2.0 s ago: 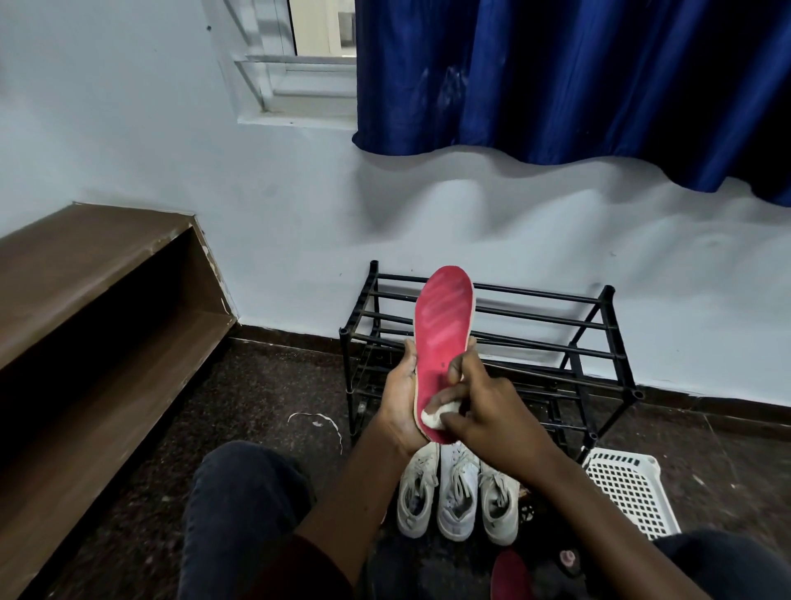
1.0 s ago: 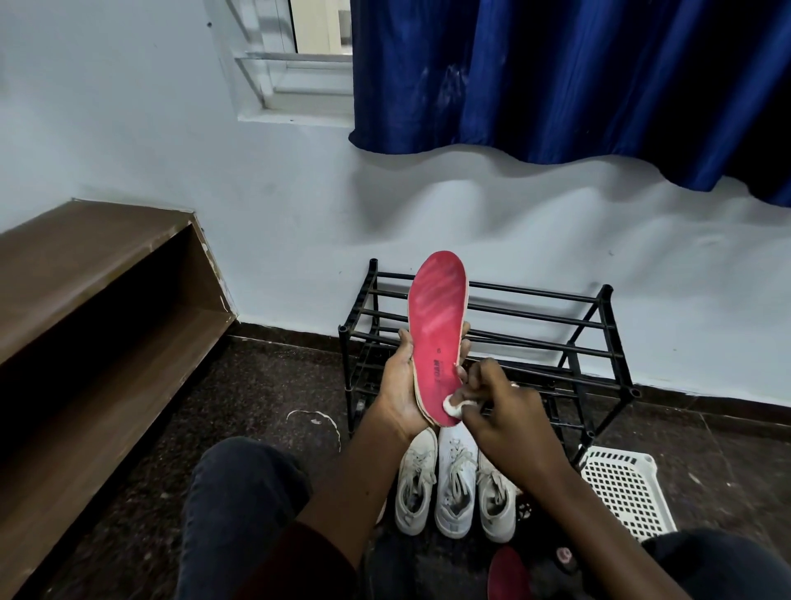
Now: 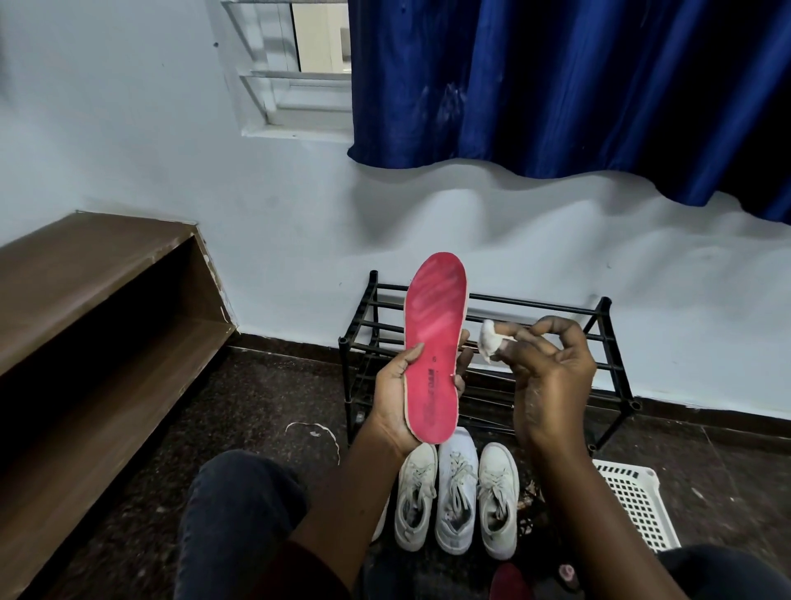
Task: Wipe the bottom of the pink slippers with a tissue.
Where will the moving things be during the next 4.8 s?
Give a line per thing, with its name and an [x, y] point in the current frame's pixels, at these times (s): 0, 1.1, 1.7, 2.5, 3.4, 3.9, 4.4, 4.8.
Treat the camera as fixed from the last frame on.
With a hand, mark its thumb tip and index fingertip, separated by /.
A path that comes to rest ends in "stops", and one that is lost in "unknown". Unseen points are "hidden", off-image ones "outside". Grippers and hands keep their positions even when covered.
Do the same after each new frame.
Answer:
pink insole: [434, 346] [424, 396] [430, 422] [436, 417] [441, 421] [438, 414] [436, 395] [440, 403]
crumpled white tissue: [489, 340] [438, 441] [418, 408] [418, 414] [441, 380] [436, 399] [425, 426] [445, 385]
left hand: [442, 350]/[465, 345] [421, 342]/[469, 350] [439, 369]/[469, 377] [418, 358]/[457, 367] [452, 363]/[470, 376] [425, 356]/[461, 369] [413, 344]/[460, 359] [418, 343]/[461, 352]
right hand: [497, 349]/[532, 329] [452, 441]/[436, 433] [419, 413]/[409, 394] [429, 412]/[412, 406] [456, 390]/[437, 390] [451, 411]/[436, 411] [440, 441]/[425, 443] [458, 396]/[445, 399]

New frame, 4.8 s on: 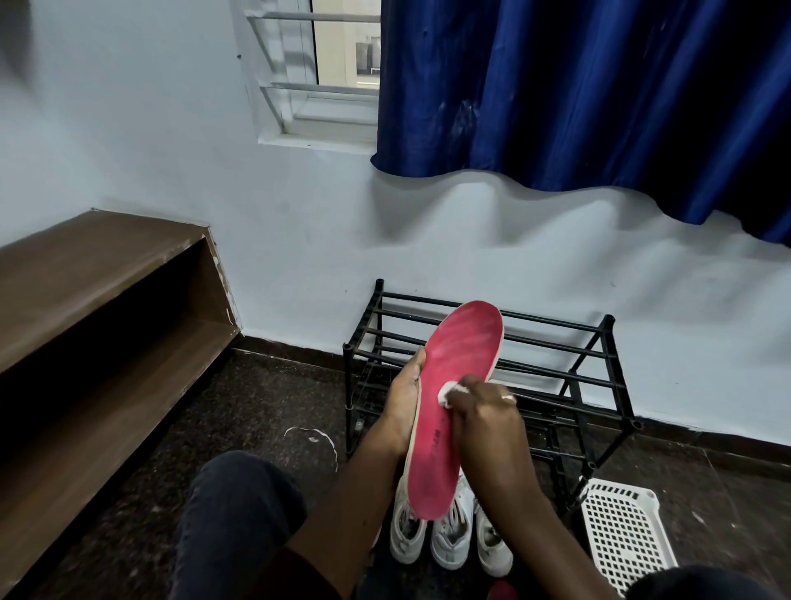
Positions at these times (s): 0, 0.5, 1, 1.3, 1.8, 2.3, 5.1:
pink insole: [442, 411] [444, 413] [459, 421] [455, 403] [448, 383] [447, 392] [425, 368]
crumpled white tissue: [449, 393] [466, 376] [477, 374] [434, 409] [437, 398] [425, 415] [442, 379]
left hand: [423, 351]/[466, 361] [427, 357]/[470, 374] [440, 365]/[486, 380] [431, 356]/[469, 368] [423, 340]/[461, 353] [431, 351]/[468, 366] [407, 326]/[450, 334]
right hand: [462, 404]/[448, 407] [477, 410]/[463, 389] [483, 409]/[471, 391] [451, 423]/[434, 413] [444, 417]/[429, 404] [444, 418]/[421, 419] [439, 377]/[440, 369]

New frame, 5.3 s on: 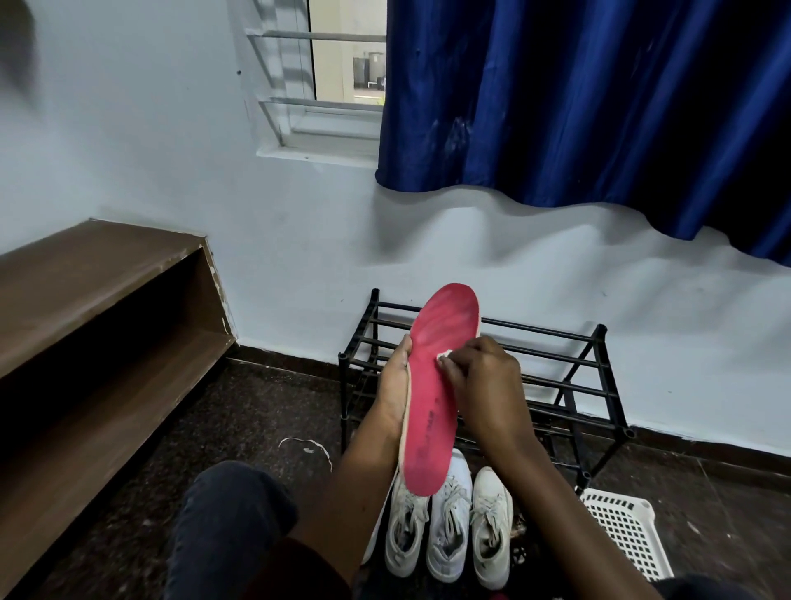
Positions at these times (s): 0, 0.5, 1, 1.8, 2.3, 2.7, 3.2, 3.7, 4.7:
pink insole: [433, 386] [445, 390] [442, 389] [435, 407] [426, 451] [437, 465] [437, 455] [437, 452] [437, 446]
crumpled white tissue: [444, 358] [459, 374] [456, 405] [450, 433] [441, 419] [464, 369] [450, 387] [438, 395] [451, 374]
left hand: [412, 340]/[458, 352] [424, 338]/[463, 354] [416, 342]/[455, 355] [414, 356]/[453, 368] [429, 363]/[469, 375] [468, 398]/[480, 391] [445, 356]/[490, 370] unknown
right hand: [443, 362]/[445, 373] [469, 375]/[467, 354] [456, 407]/[463, 397] [451, 438]/[442, 433] [443, 418]/[435, 410] [474, 384]/[462, 377] [460, 414]/[449, 398] [449, 400]/[434, 393] [460, 384]/[452, 373]

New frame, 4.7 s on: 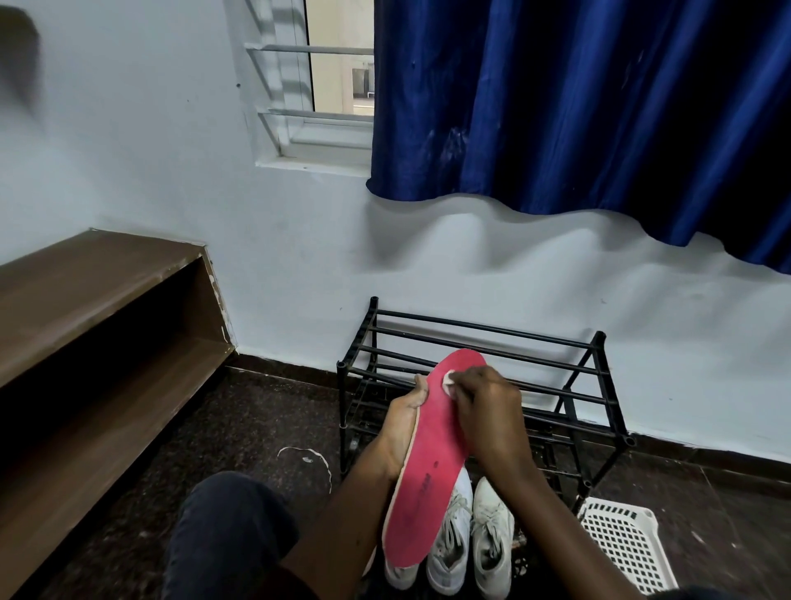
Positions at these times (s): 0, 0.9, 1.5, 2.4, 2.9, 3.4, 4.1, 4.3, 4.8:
pink insole: [434, 455] [437, 445] [435, 437] [443, 457] [428, 461] [419, 457] [423, 457] [425, 458] [426, 469]
crumpled white tissue: [449, 382] [444, 416] [443, 419] [439, 406] [423, 439] [417, 407] stops
left hand: [456, 365]/[473, 390] [417, 372]/[459, 389] [412, 367]/[447, 381] [457, 368]/[470, 394] [412, 380]/[455, 403] [420, 374]/[438, 401] [439, 385]/[448, 402] [406, 374]/[450, 390] [446, 373]/[450, 391]
right hand: [457, 392]/[449, 381] [454, 421]/[446, 412] [450, 415]/[442, 415] [451, 416]/[438, 404] [433, 445]/[418, 438] [429, 415]/[414, 410] stops

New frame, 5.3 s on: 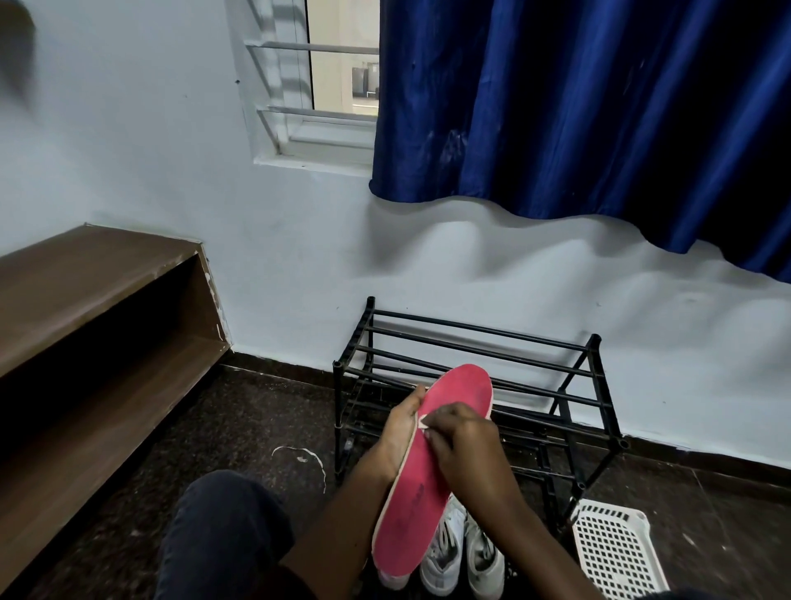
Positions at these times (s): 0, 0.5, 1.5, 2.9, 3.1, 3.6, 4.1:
pink insole: [425, 468] [430, 460] [419, 457] [428, 462] [430, 460] [440, 461] [431, 441]
crumpled white tissue: [423, 423] [451, 373] [418, 401] [437, 385] [449, 369] [458, 362] [445, 411]
left hand: [461, 381]/[460, 409] [454, 396]/[473, 400] [417, 358]/[459, 388] [425, 376]/[459, 391] [420, 376]/[459, 388] [432, 380]/[468, 390] [415, 375]/[450, 393]
right hand: [433, 429]/[420, 420] [465, 393]/[452, 386] [431, 412]/[415, 404] [446, 409]/[433, 398] [461, 388]/[446, 379] [466, 382]/[454, 372] [453, 404]/[444, 399]

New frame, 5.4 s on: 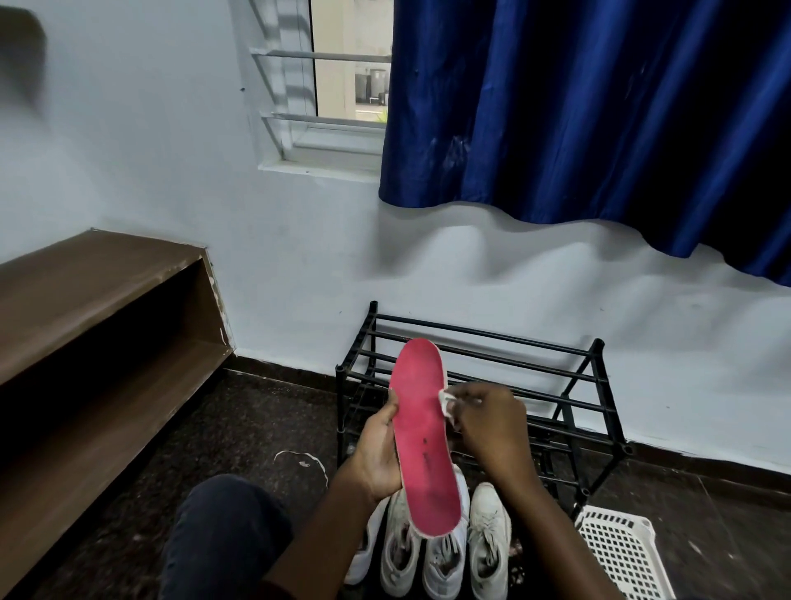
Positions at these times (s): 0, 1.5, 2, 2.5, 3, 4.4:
pink insole: [423, 435] [431, 420] [432, 410] [432, 427] [426, 413] [450, 538]
crumpled white tissue: [446, 402] [420, 416] [410, 435] [434, 376] [410, 455] [454, 555]
left hand: [402, 390]/[446, 406] [411, 373]/[464, 399] [407, 378]/[461, 401] [417, 384]/[464, 404] [400, 377]/[452, 401] [444, 518]/[454, 524]
right hand: [448, 401]/[437, 400] [430, 433]/[416, 420] [429, 446]/[407, 440] [444, 389]/[430, 376] [426, 472]/[402, 464] [458, 568]/[454, 557]

